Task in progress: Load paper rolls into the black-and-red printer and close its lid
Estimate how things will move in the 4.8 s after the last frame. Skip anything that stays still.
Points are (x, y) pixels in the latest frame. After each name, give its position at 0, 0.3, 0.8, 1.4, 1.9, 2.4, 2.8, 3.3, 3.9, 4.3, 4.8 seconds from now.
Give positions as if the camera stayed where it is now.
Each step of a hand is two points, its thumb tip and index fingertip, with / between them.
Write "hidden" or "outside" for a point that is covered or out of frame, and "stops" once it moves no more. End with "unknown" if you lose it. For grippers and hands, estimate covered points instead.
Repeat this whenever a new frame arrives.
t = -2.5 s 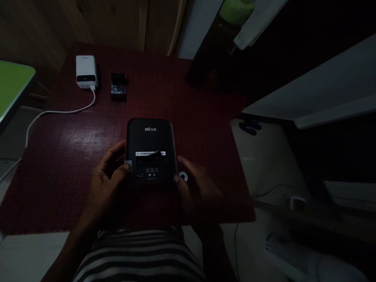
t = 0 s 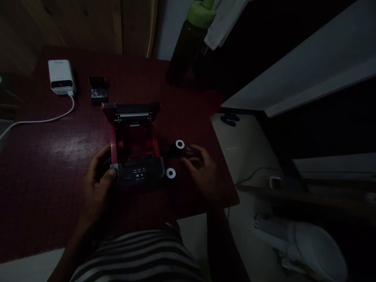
black paper roll with white end: (170, 174) (169, 172) (132, 148) (132, 145) hidden hidden hidden hidden (137, 147) (134, 147) (130, 147)
left hand: (115, 164)/(111, 145) (114, 165)/(112, 146) (114, 165)/(111, 146) (115, 165)/(111, 146) (95, 113)/(104, 105) (117, 153)/(110, 135) (119, 154)/(112, 136) (116, 164)/(112, 145) stops
right hand: (182, 159)/(185, 150) (170, 178)/(166, 170) (148, 153)/(135, 150) (139, 147)/(130, 153) (136, 155)/(133, 163) (139, 169)/(136, 171) (140, 168)/(136, 169) (161, 177)/(166, 159) (159, 181)/(163, 163) (141, 144)/(128, 147) (134, 148)/(126, 146)

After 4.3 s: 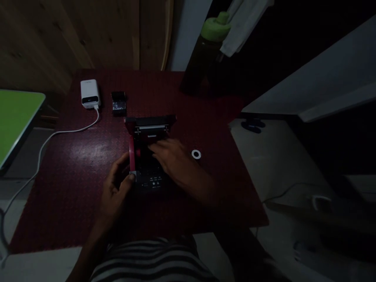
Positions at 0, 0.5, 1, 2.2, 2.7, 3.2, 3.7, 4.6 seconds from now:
black paper roll with white end: (195, 155) (195, 155) hidden (194, 157) (179, 168) (147, 154) (147, 154) hidden
black paper roll with white end: (150, 156) (147, 155) (150, 153) (188, 183) stops
left hand: (134, 170)/(131, 152) (134, 171)/(131, 153) (134, 170)/(132, 152) (135, 170)/(132, 152) (134, 172)/(131, 153) (134, 174)/(131, 153) (130, 168)/(128, 149) (137, 162)/(131, 144)
right hand: (157, 153)/(145, 155) (150, 156)/(143, 154) (154, 156)/(144, 145) (191, 161)/(196, 152) (183, 172)/(170, 158) (157, 155)/(148, 158) (160, 163)/(141, 162) (164, 177)/(156, 172)

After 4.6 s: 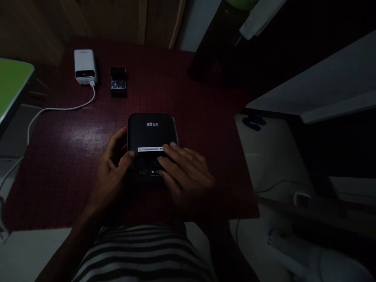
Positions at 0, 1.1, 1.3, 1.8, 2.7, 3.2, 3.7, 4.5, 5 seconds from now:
black paper roll with white end: hidden hidden (153, 143) (152, 141) (149, 137) (212, 141) (200, 144) stops
black paper roll with white end: (188, 173) (188, 173) (188, 173) (188, 173) (188, 173) (188, 173) (188, 173) (154, 144) (149, 141)
left hand: (135, 148)/(129, 128) (134, 159)/(129, 138) stops
right hand: (164, 167)/(155, 160) (182, 167)/(181, 153) (184, 165)/(182, 151) (155, 139)/(144, 139) (152, 143)/(144, 137) (206, 144)/(213, 137) (203, 162)/(207, 156) (164, 148)/(153, 144) (154, 140)/(149, 145)

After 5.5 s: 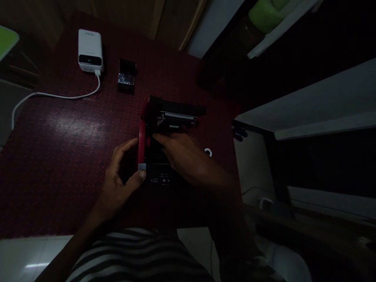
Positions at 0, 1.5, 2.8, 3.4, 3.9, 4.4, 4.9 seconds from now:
black paper roll with white end: (157, 145) hidden hidden (166, 150) (158, 146) (234, 187) (190, 182)
left hand: (146, 167)/(139, 140) (147, 156)/(139, 134) (144, 164)/(141, 146) (146, 170)/(139, 146) (144, 170)/(138, 146) (144, 169)/(137, 145) (144, 168)/(139, 148)
right hand: (165, 147)/(150, 149) (179, 178)/(176, 172) (172, 188)/(180, 171) (193, 178)/(186, 170) (160, 150)/(153, 149) (217, 188)/(220, 175) (191, 191)/(191, 175)

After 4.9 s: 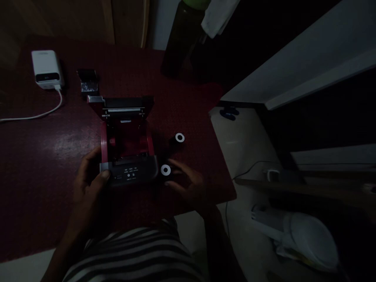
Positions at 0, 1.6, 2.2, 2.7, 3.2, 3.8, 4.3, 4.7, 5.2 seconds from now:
black paper roll with white end: (177, 140) (128, 141) hidden hidden hidden hidden (126, 145) (123, 144) (120, 143)
left hand: (109, 166)/(105, 149) (109, 168)/(104, 148) (86, 110)/(97, 116) (112, 151)/(106, 135) (107, 161)/(102, 143) (108, 162)/(105, 144) (106, 165)/(104, 144) (110, 170)/(103, 146) (110, 169)/(103, 146)
right hand: (169, 179)/(167, 164) (134, 144)/(120, 147) (138, 163)/(130, 167) (142, 170)/(133, 165) (159, 163)/(155, 148) (165, 162)/(163, 152) (155, 152)/(142, 145) (130, 143)/(121, 145) (127, 147)/(118, 144)

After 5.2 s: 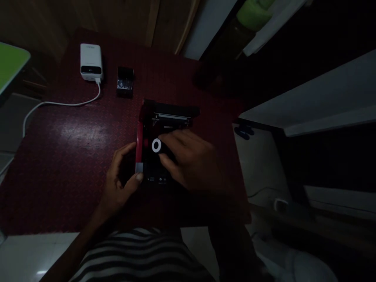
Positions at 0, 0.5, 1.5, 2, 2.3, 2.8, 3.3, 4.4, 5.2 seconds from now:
black paper roll with white end: (160, 146) (201, 154) stops
black paper roll with white end: (190, 181) (190, 181) (184, 161) (157, 146) (157, 145) hidden hidden hidden (162, 148)
left hand: (142, 169)/(136, 144) (143, 168)/(137, 144) (142, 169)/(135, 144) (143, 170)/(137, 144) (143, 170)/(137, 144) (142, 104)/(146, 100) (144, 153)/(137, 129) (141, 164)/(137, 142) (140, 163)/(137, 142)
right hand: (164, 150)/(155, 146) (198, 155)/(206, 151) (189, 167)/(178, 154) (159, 150)/(150, 148) (159, 150)/(147, 151) (167, 159)/(158, 165) (169, 168)/(159, 172) (169, 185)/(182, 167) (186, 181)/(189, 165)

